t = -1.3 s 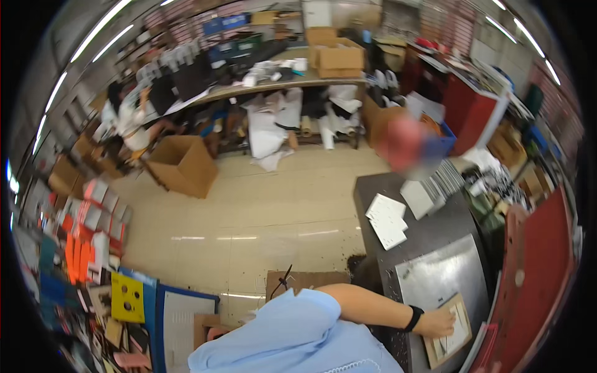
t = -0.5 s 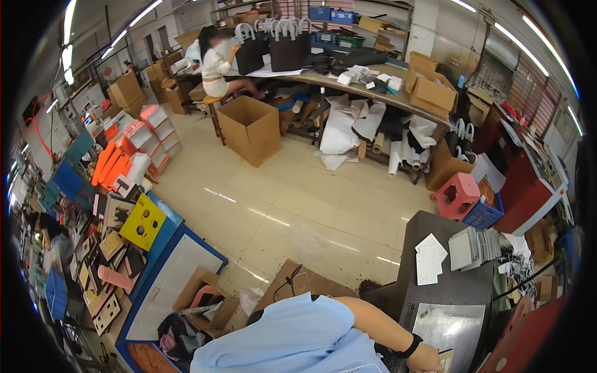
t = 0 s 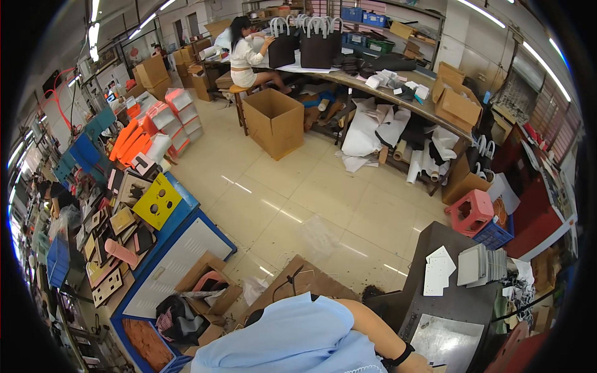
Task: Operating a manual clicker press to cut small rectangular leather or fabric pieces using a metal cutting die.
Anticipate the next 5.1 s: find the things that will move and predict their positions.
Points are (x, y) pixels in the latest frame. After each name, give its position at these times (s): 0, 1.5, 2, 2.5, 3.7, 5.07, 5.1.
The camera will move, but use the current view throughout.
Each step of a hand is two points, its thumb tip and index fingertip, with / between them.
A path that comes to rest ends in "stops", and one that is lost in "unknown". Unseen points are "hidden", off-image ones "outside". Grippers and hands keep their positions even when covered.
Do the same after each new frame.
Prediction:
white rectangular piece: (468, 266) (468, 266) (466, 268) (482, 249) outside outside outside
left hand: outside (436, 284)/(446, 288) (466, 258)/(476, 245) (484, 227)/(485, 229) outside outside outside

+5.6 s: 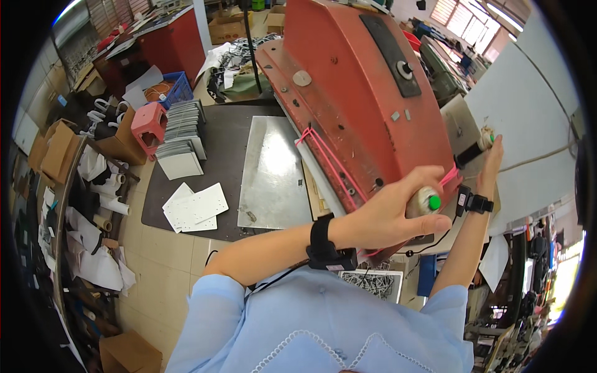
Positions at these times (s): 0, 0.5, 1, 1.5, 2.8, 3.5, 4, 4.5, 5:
red swing-arm press head: (364, 117) (350, 115) (352, 113) (360, 108) (377, 93) stops
white rectangular piece: hidden hidden hidden hidden (268, 159) (211, 194) stops
white rectangular piece: (180, 166) (180, 166) (180, 166) (180, 166) (180, 166) (180, 166) (170, 168) (286, 196) (343, 180)
thin white offcut frame: hidden hidden hidden hidden (345, 163) (321, 180) hidden hidden hidden
left hand: (441, 230)/(439, 173) (375, 212)/(395, 186) (372, 223)/(383, 222) (418, 210)/(423, 189) (251, 180)/(262, 160) (192, 177)/(180, 164) (162, 170)/(158, 169) (268, 196)/(266, 198) (320, 197)/(318, 180)
right hand: (498, 137)/(491, 133) (490, 148)/(478, 139) (485, 153)/(472, 151) (494, 137)/(478, 134) (343, 205)/(343, 196) (342, 197)/(340, 192) (410, 276)/(410, 272) (356, 218)/(346, 215) (361, 181)/(361, 172)

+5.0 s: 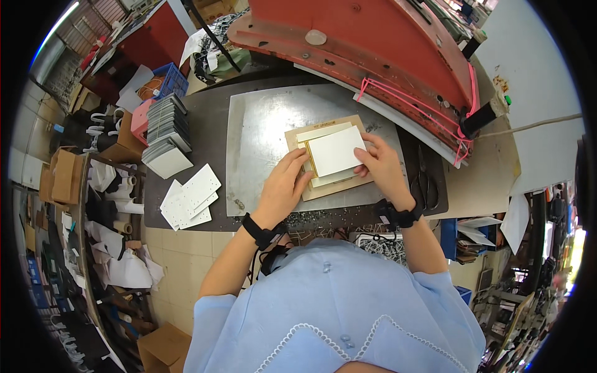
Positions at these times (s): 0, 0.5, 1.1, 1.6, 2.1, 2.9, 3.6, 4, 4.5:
red swing-arm press head: (364, 47) (364, 47) (364, 47) (367, 43) (354, 64) (323, 77) (323, 65) (316, 69) (313, 81)
left hand: (311, 174)/(307, 155) (313, 172)/(312, 156) (278, 168)/(272, 148) (336, 208)/(341, 197) (443, 238)/(440, 147) (323, 212)/(352, 198) (335, 213)/(354, 212) (331, 211)/(358, 197) (343, 210)/(352, 211)
right hand: (358, 150)/(358, 138) (354, 155)/(359, 135) (479, 122)/(498, 119) (469, 125)/(482, 113) (520, 114)/(520, 108) (506, 106)/(492, 105) (509, 109)/(492, 112) (507, 102)/(489, 99) (498, 112)/(484, 114)

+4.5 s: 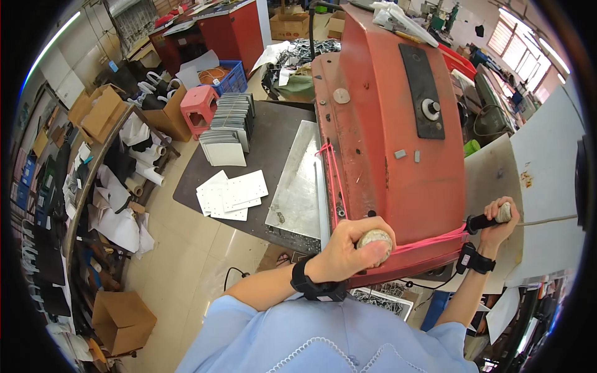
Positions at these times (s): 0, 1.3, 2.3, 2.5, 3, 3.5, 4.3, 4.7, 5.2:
red swing-arm press head: (396, 145) (422, 147) (432, 137) stops
wooden cutting die with yellow pad: (367, 205) (367, 205) (367, 205) (367, 205) (367, 205) (367, 205) (367, 205) (367, 205) (374, 234)
white rectangular piece: (375, 204) (375, 204) (362, 196) (362, 193) (361, 181) (249, 190) stops
left hand: (387, 246)/(390, 249) (375, 228)/(378, 215) (368, 218)/(361, 205) (373, 222)/(365, 203) (340, 189)/(335, 195) (220, 182)/(209, 167) (211, 153)/(201, 142) (301, 208)/(301, 195) (327, 253)/(320, 217)
right hand: (514, 204)/(502, 204) (506, 240)/(486, 215) (390, 205)/(396, 194) (386, 189)/(393, 181) (390, 196)/(389, 182) (447, 265)/(445, 259) (379, 229)/(380, 222) (410, 221)/(413, 217) (398, 268)/(406, 250)

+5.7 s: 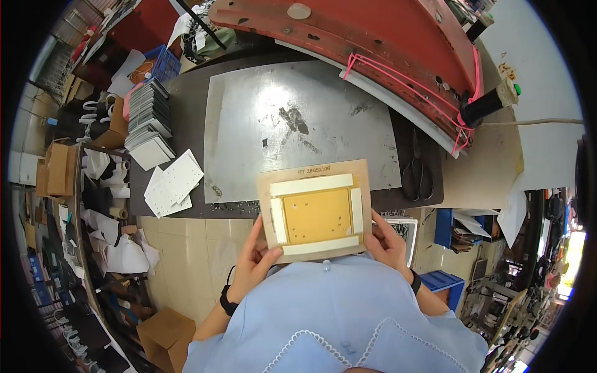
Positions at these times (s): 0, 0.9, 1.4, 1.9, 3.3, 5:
wooden cutting die with yellow pad: (315, 212) (309, 231) (300, 156) (303, 150) (307, 146) (304, 143)
left hand: (278, 248)/(260, 214) (230, 200)/(256, 217) (241, 109)/(258, 136) (283, 153)/(254, 123) (263, 139)/(249, 123) (163, 156)/(145, 149)
right hand: (363, 238)/(367, 211) (393, 205)/(376, 195) (366, 115)/(355, 125) (338, 148)/(372, 114) (339, 157)/(379, 111) (348, 178)/(362, 152)

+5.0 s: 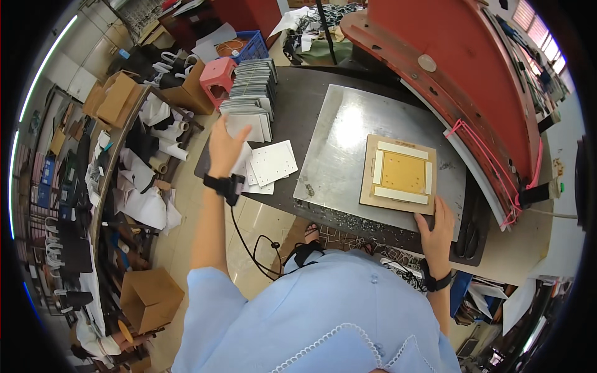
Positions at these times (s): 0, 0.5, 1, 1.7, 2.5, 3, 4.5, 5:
red swing-arm press head: (457, 79) (457, 79) (457, 79) (457, 79) (464, 88) (466, 87) (433, 110) (440, 101)
white rectangular piece: (244, 128) (250, 125) (418, 186) (398, 165) (402, 167) (402, 167) hidden hidden
left hand: (259, 132)/(242, 118) (233, 129)/(234, 129) (363, 176)/(366, 160) (374, 176)/(379, 156) (344, 163)/(347, 146) (401, 232)/(417, 218) (316, 200)/(348, 159) (358, 239)/(401, 167)
right hand: (422, 217)/(440, 199) (425, 213)/(431, 198) (431, 193)/(429, 194) (413, 174)/(422, 166) (540, 185)/(546, 183) (513, 205)/(525, 196) (532, 211)/(517, 207) (557, 199)/(538, 178)

